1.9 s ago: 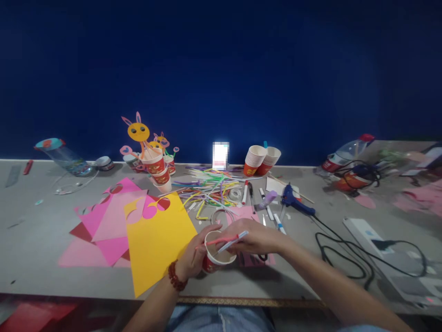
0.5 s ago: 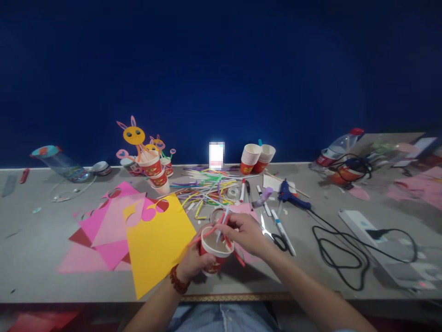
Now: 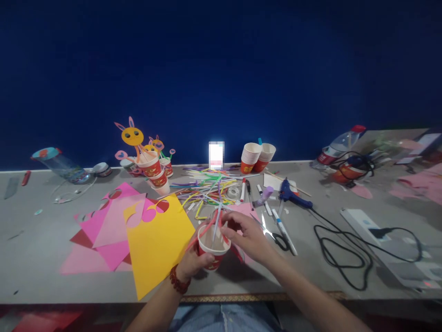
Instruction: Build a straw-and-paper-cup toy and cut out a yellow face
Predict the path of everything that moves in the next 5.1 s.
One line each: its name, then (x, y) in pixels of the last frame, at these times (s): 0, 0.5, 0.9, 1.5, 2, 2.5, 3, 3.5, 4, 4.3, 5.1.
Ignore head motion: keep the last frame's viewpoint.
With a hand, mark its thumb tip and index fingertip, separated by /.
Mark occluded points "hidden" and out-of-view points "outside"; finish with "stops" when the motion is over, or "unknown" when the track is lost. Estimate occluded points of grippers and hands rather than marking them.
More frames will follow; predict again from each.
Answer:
blue and pink straw assembly: (217, 223) (210, 226) (210, 224) (221, 227) (223, 227) (211, 221) (219, 220) (209, 216) (213, 222) (214, 222) (221, 218)
left hand: (211, 259)/(211, 225) (204, 259)/(209, 223) (205, 259)/(210, 223) (218, 265)/(218, 224) (219, 265)/(219, 225) (207, 248)/(214, 226) (215, 252)/(213, 224) (203, 236)/(211, 228) (206, 245)/(214, 228) (205, 246)/(216, 226) (196, 237)/(196, 226)
right hand: (221, 229)/(222, 229) (226, 247)/(233, 257) (227, 245)/(233, 255) (217, 227)/(219, 229) (216, 224)/(219, 228) (227, 228)/(224, 227) (214, 222)/(218, 227) (226, 242)/(220, 225) (228, 247)/(222, 237) (227, 246)/(222, 242) (235, 239)/(229, 237)

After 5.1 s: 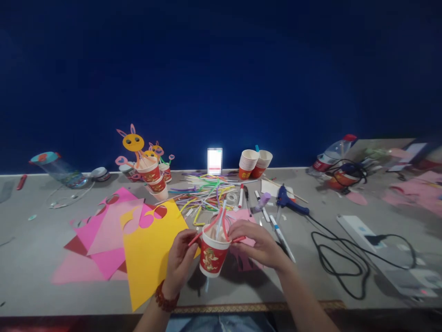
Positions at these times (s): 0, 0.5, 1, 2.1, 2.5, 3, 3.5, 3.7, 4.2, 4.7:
red paper cup: (214, 253) (218, 266) (222, 272) (220, 262) (217, 250) (214, 252) (217, 252) (218, 255) (219, 266) (224, 270)
blue and pink straw assembly: (220, 224) (225, 231) (224, 237) (222, 239) (226, 233) (227, 243) (228, 241) (229, 240) (229, 239) (225, 241)
left hand: (195, 243)/(195, 232) (194, 252)/(199, 250) (199, 258)/(206, 254) (215, 245)/(217, 239) (202, 244)/(205, 224) (203, 233)/(212, 233) (206, 251)/(212, 237) (199, 243)/(212, 232) (200, 258)/(203, 243) (205, 273)/(219, 249)
right hand: (233, 245)/(228, 243) (243, 257)/(234, 257) (244, 263)/(235, 263) (244, 261)/(234, 266) (238, 259)/(231, 259) (234, 271)/(226, 266) (239, 274)/(229, 266) (241, 271)/(231, 266) (250, 273)/(237, 268) (248, 259)/(238, 258)

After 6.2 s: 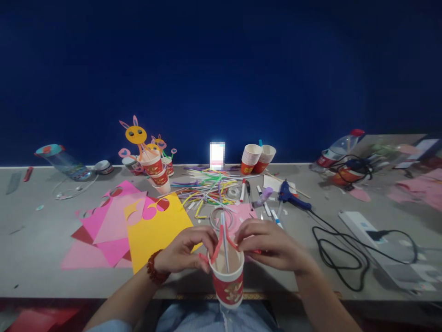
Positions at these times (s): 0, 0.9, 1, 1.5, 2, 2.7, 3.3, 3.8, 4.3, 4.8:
red paper cup: (227, 277) (227, 275) (227, 274) (225, 274) (223, 276) (223, 267) (221, 237) (219, 240) (219, 241) (218, 243)
blue and pink straw assembly: (224, 241) (222, 243) (222, 240) (221, 237) (219, 236) (223, 231) (222, 221) (223, 221) (221, 225) (222, 226)
left hand: (210, 275)/(212, 262) (209, 275)/(213, 266) (209, 272)/(213, 264) (210, 258)/(208, 256) (205, 253)/(209, 256) (205, 245)/(213, 244) (219, 249)/(216, 213) (204, 223)/(215, 216) (204, 224)/(207, 227) (201, 222)/(205, 228)
right hand: (248, 257)/(237, 254) (248, 258)/(237, 255) (249, 258)/(237, 255) (249, 257)/(237, 252) (249, 258)/(236, 255) (248, 251)/(236, 248) (242, 239)/(233, 238) stops

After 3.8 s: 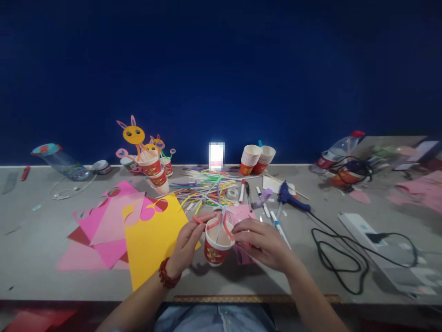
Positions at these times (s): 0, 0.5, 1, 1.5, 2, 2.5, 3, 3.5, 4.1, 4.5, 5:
left hand: (202, 226)/(213, 218) (202, 226)/(205, 230) (199, 224)/(203, 230) (201, 229)/(203, 231) (210, 230)/(206, 222) (206, 221)/(208, 216) (202, 231)/(206, 219) unknown
right hand: (241, 242)/(231, 241) (239, 243)/(230, 242) (238, 244)/(232, 244) (240, 243)/(232, 243) (238, 243)/(227, 245) (237, 247)/(227, 248) (237, 246)/(229, 247) (236, 243)/(228, 244) (232, 240)/(225, 241) (233, 246)/(227, 239) (223, 223)/(222, 221)

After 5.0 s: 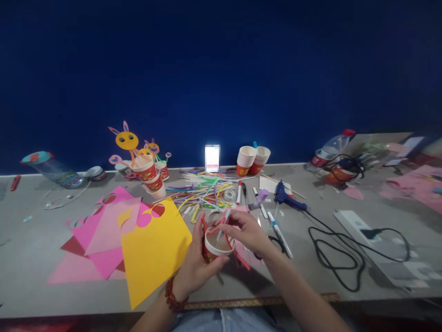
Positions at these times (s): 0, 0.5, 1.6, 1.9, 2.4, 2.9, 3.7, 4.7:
red paper cup: (218, 245) (217, 244) (211, 244) (211, 243) (214, 240) (220, 236) (219, 232) (219, 230)
left hand: (224, 256)/(202, 214) (224, 255)/(201, 216) (213, 251)/(195, 220) (214, 249)/(219, 240) (215, 244)/(220, 250) (223, 241)/(226, 246) (221, 243)/(225, 252) (220, 241)/(222, 249)
right hand: (220, 227)/(218, 224) (218, 222)/(221, 226) (228, 252)/(223, 248) (226, 248)/(221, 245) (227, 249)/(221, 244) (232, 246)/(228, 241) (296, 205)/(292, 195) unknown

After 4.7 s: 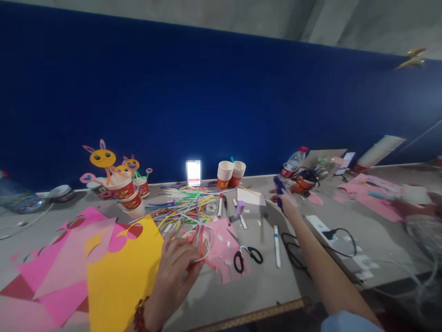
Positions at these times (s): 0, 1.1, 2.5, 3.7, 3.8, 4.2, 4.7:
red paper cup: (197, 245) (199, 250) (200, 249) (196, 245) (195, 245) (201, 251) (200, 254)
blue and pink straw assembly: (200, 236) (206, 240) (206, 240) (198, 236) (198, 236) (209, 241) (208, 243)
blue hot glue gun: hidden (250, 263) (247, 269) (262, 204) (261, 205) (257, 207) (257, 207)
left hand: (197, 257)/(200, 265) (204, 260)/(206, 264) (204, 264)/(205, 267) (199, 257)/(200, 263) (200, 257)/(201, 262) (207, 263)/(210, 266) (205, 265)/(207, 270)

